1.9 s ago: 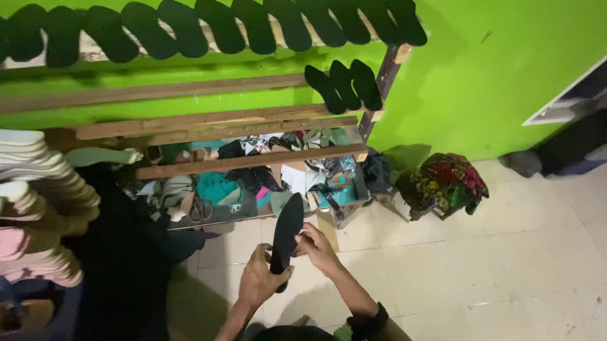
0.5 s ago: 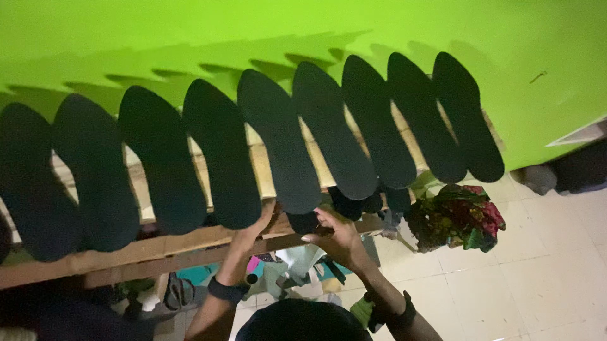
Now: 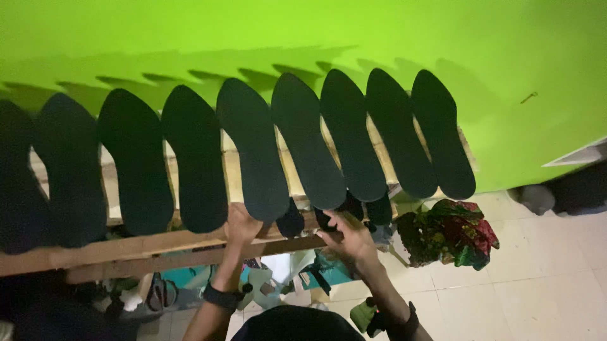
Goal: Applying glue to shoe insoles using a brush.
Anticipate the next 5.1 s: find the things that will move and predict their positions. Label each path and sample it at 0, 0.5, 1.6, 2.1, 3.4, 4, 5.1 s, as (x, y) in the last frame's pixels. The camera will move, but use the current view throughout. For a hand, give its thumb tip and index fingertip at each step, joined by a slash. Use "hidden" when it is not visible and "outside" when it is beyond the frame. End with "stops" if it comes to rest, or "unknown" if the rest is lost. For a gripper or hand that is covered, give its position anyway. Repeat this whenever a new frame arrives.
left hand: (266, 205)/(260, 196) (270, 202)/(258, 196) outside outside unknown
right hand: (318, 234)/(326, 211) (326, 234)/(326, 217) outside outside unknown

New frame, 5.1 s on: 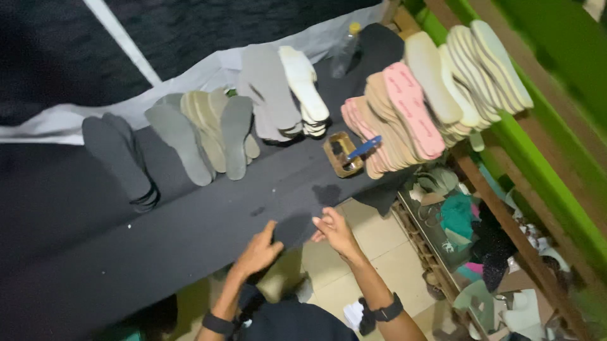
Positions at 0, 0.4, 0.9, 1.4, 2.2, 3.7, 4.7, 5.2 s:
black insole: (292, 230) (311, 222) (310, 212) (313, 212) (314, 217) (302, 225) (308, 222) (310, 222)
blue-handled glue brush: (360, 151) (360, 151) (360, 151) (369, 160) (383, 152) (329, 202) (347, 186) (356, 185)
left hand: (277, 240)/(270, 218) (301, 252)/(286, 227) (301, 233)/(287, 209) (303, 229)/(288, 208) (296, 239)/(281, 221) (293, 245)/(277, 228) stops
right hand: (314, 221)/(315, 215) (349, 213)/(347, 206) (355, 194)/(362, 185) (368, 156)/(368, 156) (386, 151)/(386, 145) (324, 200)/(330, 200) (341, 185)/(349, 188) (352, 185)/(357, 186)

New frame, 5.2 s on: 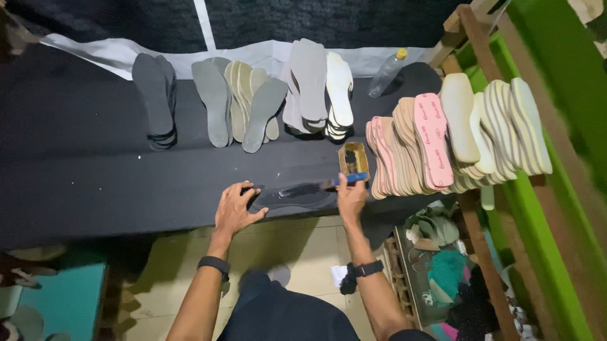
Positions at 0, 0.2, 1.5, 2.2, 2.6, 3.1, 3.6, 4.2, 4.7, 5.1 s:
blue-handled glue brush: (347, 180) (355, 185) (357, 193) (352, 193) (300, 193) (323, 193) (348, 199) (350, 199) (342, 198) (339, 196)
right hand: (342, 176)/(347, 180) (346, 178)/(353, 186) (355, 186)/(359, 193) (348, 187)/(353, 194) (295, 189)/(301, 193) (317, 189)/(324, 192) (341, 194)/(346, 200) (342, 194)/(349, 198) (336, 193)/(341, 196) (338, 191)/(342, 194)

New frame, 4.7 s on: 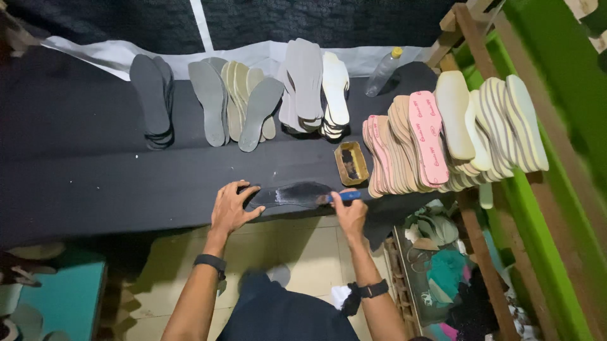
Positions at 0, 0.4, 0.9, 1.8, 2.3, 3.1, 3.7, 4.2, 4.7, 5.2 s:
black insole: (285, 194) (286, 196) (284, 196) (285, 195) (287, 197) (282, 197) (275, 191) (270, 190) (266, 183) (266, 182)
blue-handled glue brush: (340, 197) (337, 196) (353, 193) (359, 195) (374, 169) (363, 162) (276, 179) (292, 174) (290, 170) (280, 172)
left hand: (262, 209)/(256, 188) (262, 209)/(255, 188) (261, 212)/(255, 190) (261, 209)/(254, 188) (261, 210)/(254, 189) (256, 210)/(252, 188) (239, 222)/(250, 195) (233, 207)/(246, 192) (230, 209)/(241, 189) (230, 209)/(242, 189)
right hand: (334, 193)/(339, 196) (336, 191)/(340, 194) (349, 186)/(355, 190) (356, 188)/(360, 192) (376, 163)/(379, 167) (362, 156)/(369, 160) (270, 174)/(278, 178) (285, 167)/(294, 171) (284, 164)/(293, 168) (274, 166)/(283, 171)

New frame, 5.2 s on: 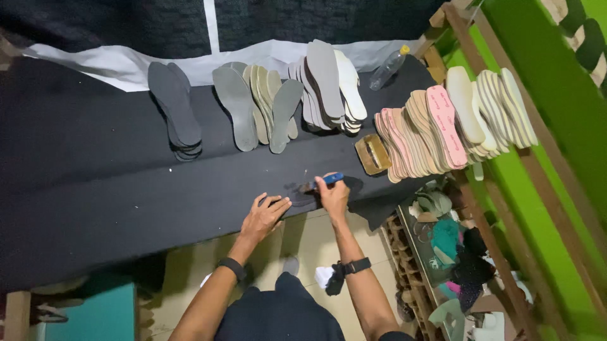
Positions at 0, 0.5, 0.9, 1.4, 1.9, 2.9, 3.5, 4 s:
black insole: (311, 193) (309, 193) (309, 192) (309, 192) (310, 192) (311, 190) (324, 186) (324, 186)
blue-handled glue brush: (323, 182) (314, 183) (318, 182) (322, 186) (329, 190) (331, 189) (312, 195) (322, 195)
left hand: (279, 224)/(290, 203) (278, 222)/(288, 202) (280, 221)/(290, 201) (279, 221)/(290, 202) (279, 221)/(289, 201) (278, 220)/(289, 198) (291, 187)/(279, 177) (291, 187)/(281, 176)
right hand: (318, 177)/(325, 180) (310, 178)/(315, 180) (313, 177)/(318, 181) (317, 179)/(324, 183) (323, 184)/(330, 188) (326, 184)/(329, 187) (306, 190)/(313, 193) (318, 189)/(323, 194)

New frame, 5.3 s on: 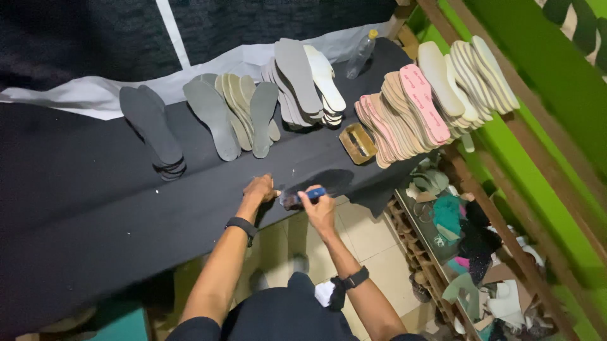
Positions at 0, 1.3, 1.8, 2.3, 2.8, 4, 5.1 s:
black insole: (316, 187) (323, 180) (338, 173) (333, 175) (334, 190) outside outside
blue-handled glue brush: (305, 196) (397, 155) (378, 134) (376, 133) (376, 133) hidden hidden
left hand: (279, 193)/(269, 186) (288, 186)/(275, 180) (326, 193)/(315, 163) (316, 196)/(312, 170) (324, 211)/(313, 195) outside outside
right hand: (303, 191)/(310, 193) (398, 149)/(403, 148) (386, 127)/(392, 124) (396, 131)/(404, 121) (341, 200)/(345, 206) outside outside

